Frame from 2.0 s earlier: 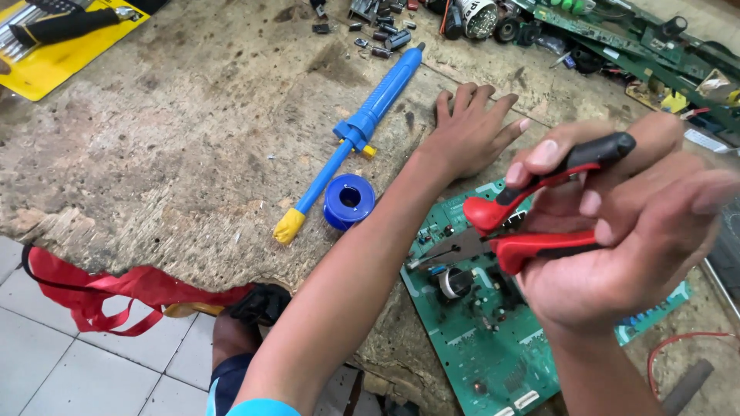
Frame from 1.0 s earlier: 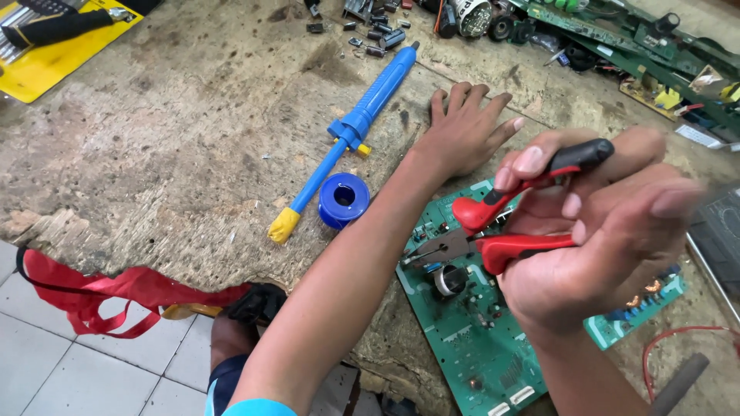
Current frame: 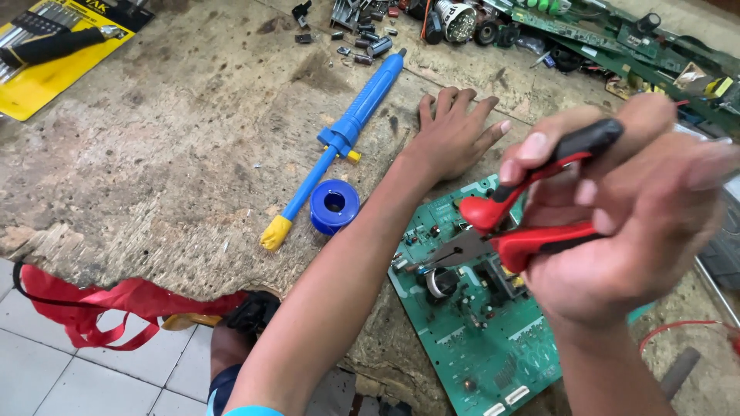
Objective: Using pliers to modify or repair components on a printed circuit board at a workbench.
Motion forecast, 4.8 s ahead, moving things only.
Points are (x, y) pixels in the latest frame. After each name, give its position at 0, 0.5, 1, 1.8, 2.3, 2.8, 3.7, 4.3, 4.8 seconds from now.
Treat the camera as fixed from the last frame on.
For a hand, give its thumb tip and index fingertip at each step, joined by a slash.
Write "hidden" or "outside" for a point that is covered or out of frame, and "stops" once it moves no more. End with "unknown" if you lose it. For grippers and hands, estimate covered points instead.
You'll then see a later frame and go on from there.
red and black needle-nose pliers: (495, 236) hidden hidden (594, 210) (549, 208) (540, 214) (554, 210) (543, 205) (535, 210)
left hand: (506, 126)/(496, 101) (512, 126)/(500, 105) (552, 159)/(540, 125) (526, 138)/(516, 106) (510, 142)/(508, 109) (504, 146)/(509, 103) (498, 150)/(506, 107) (512, 141)/(508, 109) (522, 137)/(511, 106)

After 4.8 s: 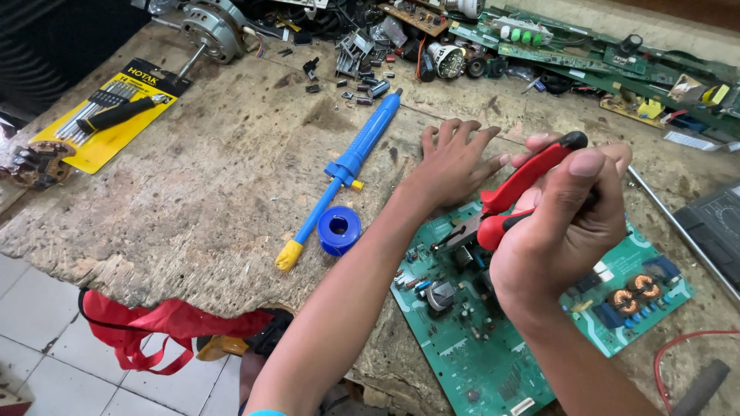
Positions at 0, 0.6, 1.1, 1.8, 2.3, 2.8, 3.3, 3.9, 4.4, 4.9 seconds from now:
right hand: (588, 160)/(545, 189) (576, 168)/(533, 200) (596, 159)/(550, 190) (592, 157)/(538, 196) (572, 161)/(526, 210) (566, 175)/(529, 201) (616, 153)/(562, 177) (608, 141)/(556, 168) (615, 141)/(565, 170) (594, 139)/(556, 179)

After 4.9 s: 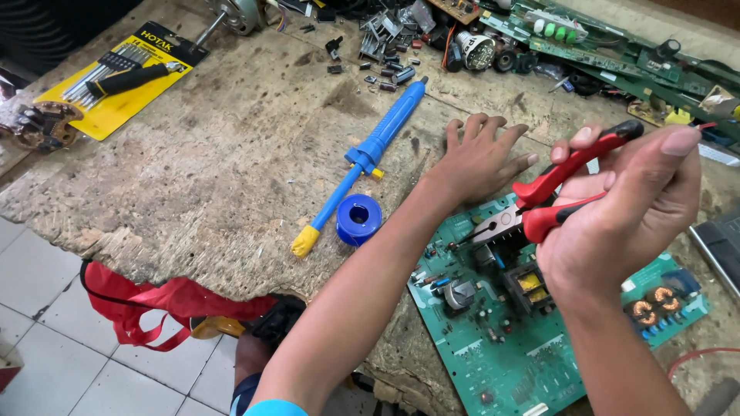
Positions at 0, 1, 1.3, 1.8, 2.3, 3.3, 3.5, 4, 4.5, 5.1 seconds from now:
red and black needle-nose pliers: (527, 210) (540, 210) (527, 214) (541, 209) (527, 218) (570, 198) (722, 192) outside outside outside
left hand: (536, 158)/(524, 129) (535, 157)/(525, 128) (531, 159)/(525, 127) (537, 155)/(524, 128) (535, 156)/(525, 128) (538, 161)/(529, 130) (542, 160)/(532, 129) (565, 173)/(552, 142) (605, 199)/(596, 182) (602, 220)/(589, 213)
right hand: (683, 142)/(618, 182) (703, 157)/(634, 186) (666, 158)/(598, 198) (696, 156)/(624, 189) (660, 160)/(601, 192) outside/(690, 153) outside outside outside outside

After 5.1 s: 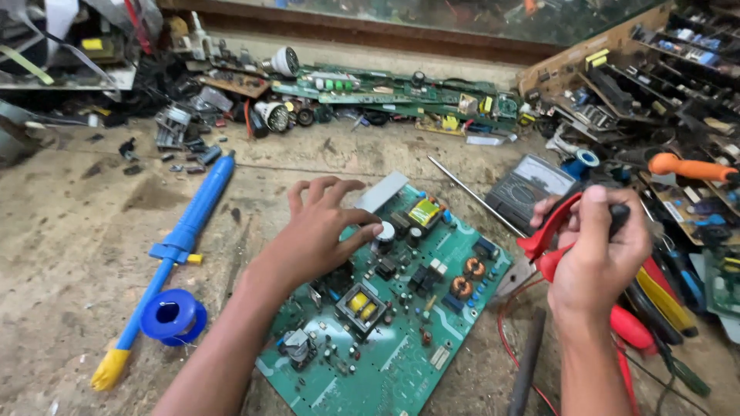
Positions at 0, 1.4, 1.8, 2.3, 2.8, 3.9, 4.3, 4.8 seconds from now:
red and black needle-nose pliers: (538, 259) (535, 265) (571, 273) outside outside outside outside outside
left hand: (379, 235)/(380, 230) (335, 294)/(339, 248) (280, 370)/(277, 310) (280, 364)/(270, 312) (265, 374)/(266, 318) (252, 368)/(256, 330) stops
right hand: (593, 189)/(584, 212) (584, 204)/(569, 200) (621, 257)/(606, 252) outside outside outside outside outside

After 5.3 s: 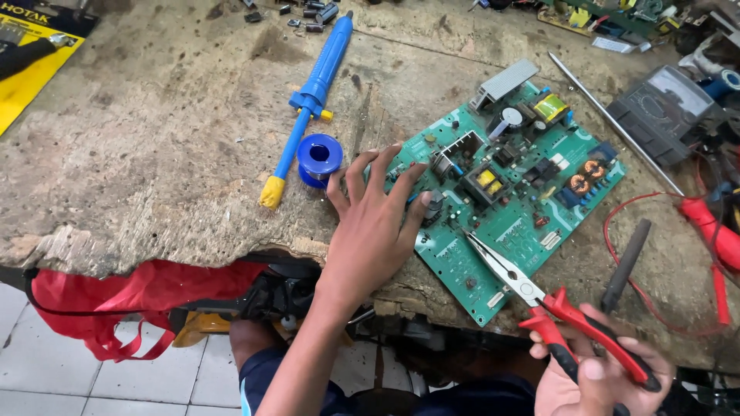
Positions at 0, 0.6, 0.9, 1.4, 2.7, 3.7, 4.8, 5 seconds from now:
red and black needle-nose pliers: (545, 309) (559, 309) (559, 312) (553, 308) (549, 306) (574, 321) (549, 302) (546, 305)
left hand: (430, 197)/(424, 173) (433, 197)/(426, 173) (434, 197)/(427, 172) (432, 196)/(425, 171) (433, 198)/(438, 188) stops
right hand: (592, 363)/(628, 349) (604, 366)/(636, 348) (602, 375)/(639, 345) (598, 368)/(627, 335) (595, 361)/(633, 337) (634, 386)/(655, 356) (592, 355)/(623, 331) (593, 361)/(634, 338)

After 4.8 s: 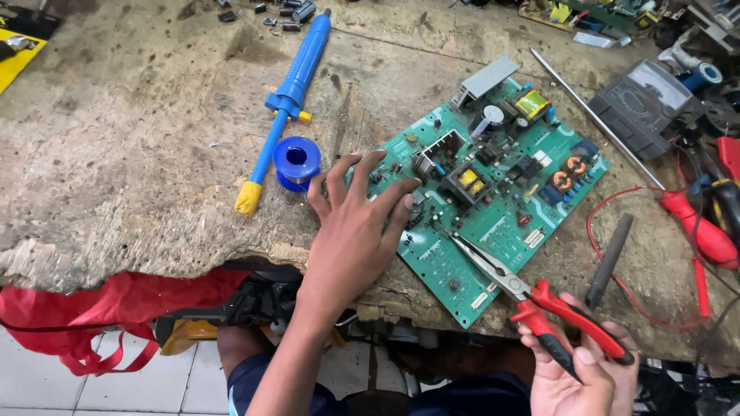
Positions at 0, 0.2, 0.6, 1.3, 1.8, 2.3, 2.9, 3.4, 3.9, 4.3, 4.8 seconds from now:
red and black needle-nose pliers: (533, 302) (530, 305) (524, 313) (533, 304) (557, 314) (562, 322) (547, 310) (534, 293) (529, 293) (533, 292) (537, 294)
left hand: (411, 203)/(417, 191) (410, 203)/(416, 191) (411, 203)/(416, 190) (411, 202)/(417, 191) (419, 207)/(421, 190) (431, 218)/(421, 190) stops
right hand: (576, 354)/(606, 329) (577, 361)/(616, 337) (566, 367)/(615, 356) (585, 358)/(617, 334) (618, 365)/(612, 335) (568, 363)/(604, 360) (567, 346)/(576, 349) (546, 332)/(560, 332) (541, 330)/(554, 332) (541, 330)/(557, 329) (546, 330)/(560, 335)

